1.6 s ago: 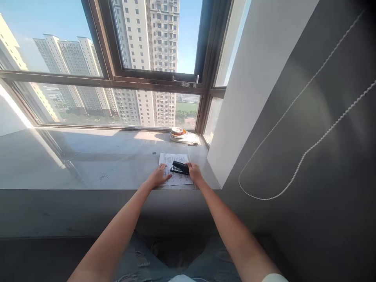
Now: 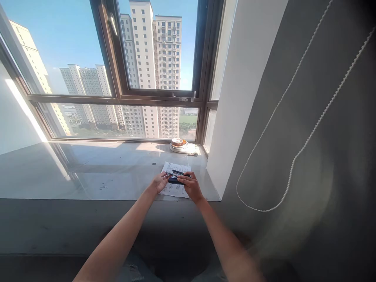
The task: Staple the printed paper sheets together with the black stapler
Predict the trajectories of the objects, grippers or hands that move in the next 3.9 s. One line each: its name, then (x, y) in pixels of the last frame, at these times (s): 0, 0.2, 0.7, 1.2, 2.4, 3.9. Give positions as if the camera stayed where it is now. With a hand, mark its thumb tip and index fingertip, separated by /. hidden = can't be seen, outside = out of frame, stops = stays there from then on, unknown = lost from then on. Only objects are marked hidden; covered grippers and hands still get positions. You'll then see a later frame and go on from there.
small strip of staples: hidden hidden hidden (174, 180) (194, 168) hidden
left hand: (166, 172)/(168, 171) (165, 173)/(168, 172) (168, 176)/(167, 177) (172, 182)/(171, 187) (172, 181)/(170, 187) (147, 164)/(149, 169)
right hand: (183, 181)/(175, 178) (183, 181)/(176, 178) (182, 180)/(182, 175) (177, 184)/(173, 183) (196, 170)/(195, 170) (197, 175)/(195, 175)

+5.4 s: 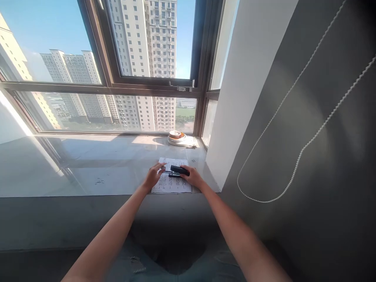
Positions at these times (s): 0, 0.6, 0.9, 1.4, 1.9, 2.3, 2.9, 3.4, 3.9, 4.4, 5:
black stapler: (179, 172) (178, 172) (178, 172) (178, 171) (180, 171) (181, 171) (187, 178) (191, 177) stops
small strip of staples: hidden hidden hidden hidden hidden hidden hidden (195, 160) hidden hidden (147, 157)
left hand: (164, 168)/(167, 164) (169, 173)/(169, 172) (169, 172)/(169, 172) (169, 173)/(169, 171) (166, 174)/(167, 172) (177, 172)/(176, 165) (142, 173)/(142, 173) (143, 173)/(143, 174) (120, 175)/(123, 173) (116, 173)/(120, 174) (117, 174)/(121, 176)
right hand: (180, 174)/(179, 166) (180, 176)/(178, 167) (180, 175)/(178, 167) (180, 176)/(178, 167) (183, 174)/(180, 167) (182, 175)/(181, 167) (188, 183)/(187, 175) (197, 160)/(194, 160) (169, 163)/(172, 158) (142, 163)/(141, 158) (170, 163)/(167, 160)

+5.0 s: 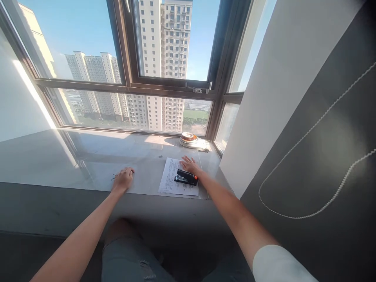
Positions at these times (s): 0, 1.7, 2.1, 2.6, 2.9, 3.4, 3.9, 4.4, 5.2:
black stapler: (186, 177) (203, 171) (203, 174) stops
printed paper sheets: (179, 176) hidden (178, 169) stops
right hand: (183, 165)/(179, 162) (206, 170)/(202, 167) (205, 166)/(205, 174) (207, 166)/(207, 174) (204, 166)/(204, 173) (198, 168)/(197, 172) (195, 169)/(195, 168) (195, 170)/(195, 169) (198, 170)/(195, 169)

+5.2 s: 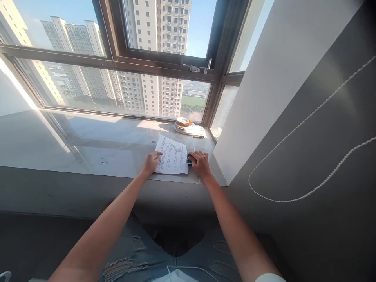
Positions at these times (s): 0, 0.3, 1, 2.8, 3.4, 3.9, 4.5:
black stapler: (193, 160) (192, 159) (191, 160) (176, 160) (172, 155) (173, 157) (178, 161)
printed paper sheets: (172, 156) (172, 156) (172, 156) (176, 163) stops
left hand: (160, 155)/(163, 155) (160, 155)/(164, 155) (161, 156)/(164, 155) (162, 149)/(166, 151) (156, 149)/(161, 150) (159, 150)/(161, 152) (152, 147)/(154, 148)
right hand: (190, 156)/(188, 154) (190, 157)/(186, 155) (188, 158)/(185, 158) (184, 163)/(180, 156) (178, 161)/(171, 153) (177, 160)/(174, 153) (159, 161)/(155, 158)

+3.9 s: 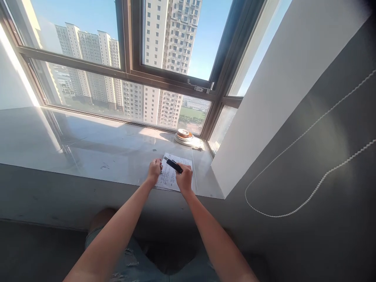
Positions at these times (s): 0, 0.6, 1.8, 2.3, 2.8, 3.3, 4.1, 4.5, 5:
small strip of staples: hidden (161, 163) (200, 160) stops
small strip of staples: (155, 150) (155, 150) hidden (158, 157) (162, 158) (167, 159) (168, 162) hidden hidden
left hand: (160, 159)/(162, 160) (155, 155)/(157, 156) (154, 155)/(155, 150) (156, 158)/(158, 159) (155, 158)/(159, 157) (167, 160)/(169, 161) (168, 163)/(169, 163) stops
right hand: (178, 170)/(175, 162) (160, 169)/(157, 166) (183, 164)/(181, 163) (181, 172)/(177, 163) stops

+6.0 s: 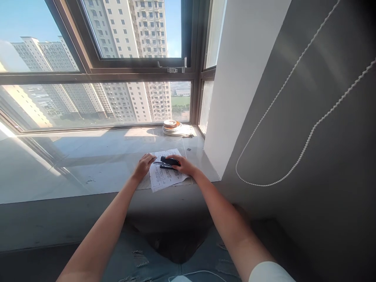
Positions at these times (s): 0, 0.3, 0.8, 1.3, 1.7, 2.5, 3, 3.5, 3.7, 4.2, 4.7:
black stapler: (170, 163) (170, 163) (170, 162) (170, 162) (169, 162) (169, 162) (169, 164) (184, 167) (155, 168) stops
left hand: (155, 159)/(158, 159) (158, 162)/(161, 161) (157, 163)/(161, 162) (157, 163)/(161, 162) (156, 163)/(160, 162) (152, 163)/(155, 160) (161, 168)/(161, 159) (128, 171)/(130, 168) (128, 170)/(129, 168) (124, 167)/(125, 166) (115, 164)/(115, 163)
right hand: (173, 166)/(166, 159) (173, 166)/(166, 159) (173, 166)/(166, 159) (173, 166)/(166, 159) (172, 166)/(166, 159) (173, 166)/(166, 159) (169, 168)/(165, 160) (185, 170)/(182, 161) (191, 149)/(189, 147) (160, 153)/(161, 148) (154, 157)/(153, 151)

